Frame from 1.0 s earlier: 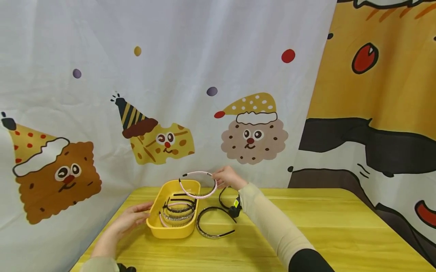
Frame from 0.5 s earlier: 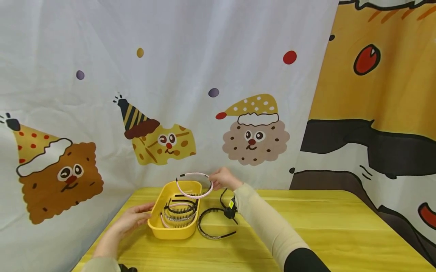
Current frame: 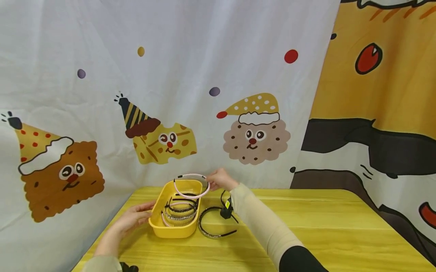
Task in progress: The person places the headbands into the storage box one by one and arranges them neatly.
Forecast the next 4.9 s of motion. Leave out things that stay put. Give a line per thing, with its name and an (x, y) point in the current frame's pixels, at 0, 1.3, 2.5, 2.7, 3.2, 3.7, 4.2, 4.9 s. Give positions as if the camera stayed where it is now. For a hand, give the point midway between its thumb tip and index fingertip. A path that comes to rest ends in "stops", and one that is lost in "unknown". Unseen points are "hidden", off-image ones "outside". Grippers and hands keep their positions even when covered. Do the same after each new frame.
pink headband: (191, 186) (186, 190) (185, 191) (185, 195) stops
right hand: (206, 181) (201, 186) (199, 189) (200, 188) (202, 185) (210, 181) (220, 186) (238, 194)

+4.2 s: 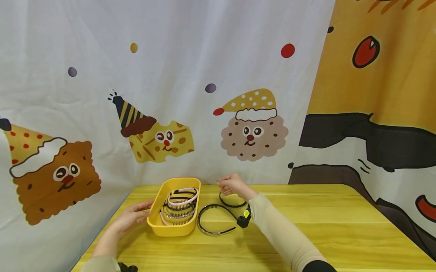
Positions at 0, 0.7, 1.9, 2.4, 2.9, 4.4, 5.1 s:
plain black headband: (233, 196) (233, 196) (233, 196) (233, 196) (233, 196) (235, 195) (239, 189)
right hand: (218, 183) (236, 191) (248, 196) (248, 198) (245, 201) (249, 193) (254, 186)

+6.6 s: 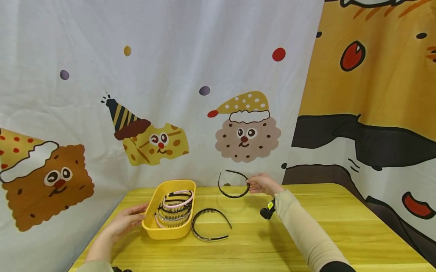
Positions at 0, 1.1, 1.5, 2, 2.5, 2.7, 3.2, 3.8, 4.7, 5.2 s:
plain black headband: (234, 184) (228, 181) (223, 181) (217, 182) (213, 182) (212, 182) (206, 182) (204, 183) (201, 184) (198, 186)
right hand: (248, 181) (243, 178) (238, 177) (232, 177) (228, 178) (226, 177) (221, 178) (219, 178) (215, 178) (212, 180)

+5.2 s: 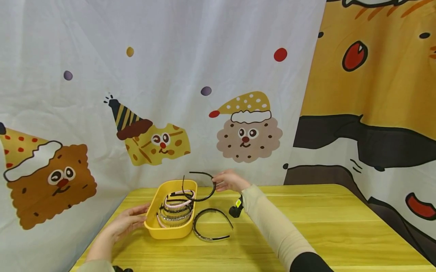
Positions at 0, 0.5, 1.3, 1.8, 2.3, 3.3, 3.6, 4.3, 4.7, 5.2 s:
plain black headband: (199, 186) (194, 189) (185, 196) (179, 202) (176, 205) (175, 211) stops
right hand: (213, 180) (209, 183) (199, 188) (193, 193) (189, 195) (187, 196) (193, 193) (208, 204) (210, 207) (212, 210)

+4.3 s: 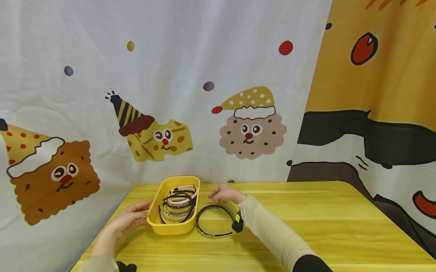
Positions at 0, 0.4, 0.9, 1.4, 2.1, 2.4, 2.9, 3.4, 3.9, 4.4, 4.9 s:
black toothed headband with rhinestones: (215, 221) (215, 221) (216, 221) (216, 222) (222, 219) (225, 214) (225, 206) (226, 202) (227, 200) (226, 198) (224, 197)
right hand: (211, 200) (213, 204) (215, 207) (218, 207) (231, 204) (234, 200) (237, 193) (238, 190) (239, 188) (238, 186) (236, 185)

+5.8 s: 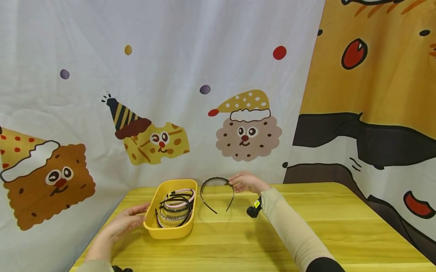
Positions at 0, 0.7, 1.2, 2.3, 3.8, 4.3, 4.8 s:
black toothed headband with rhinestones: (217, 194) (211, 188) (206, 188) (195, 188) (180, 193) (179, 195) (179, 197)
right hand: (229, 182) (224, 179) (219, 179) (209, 179) (195, 184) (193, 187) (191, 188)

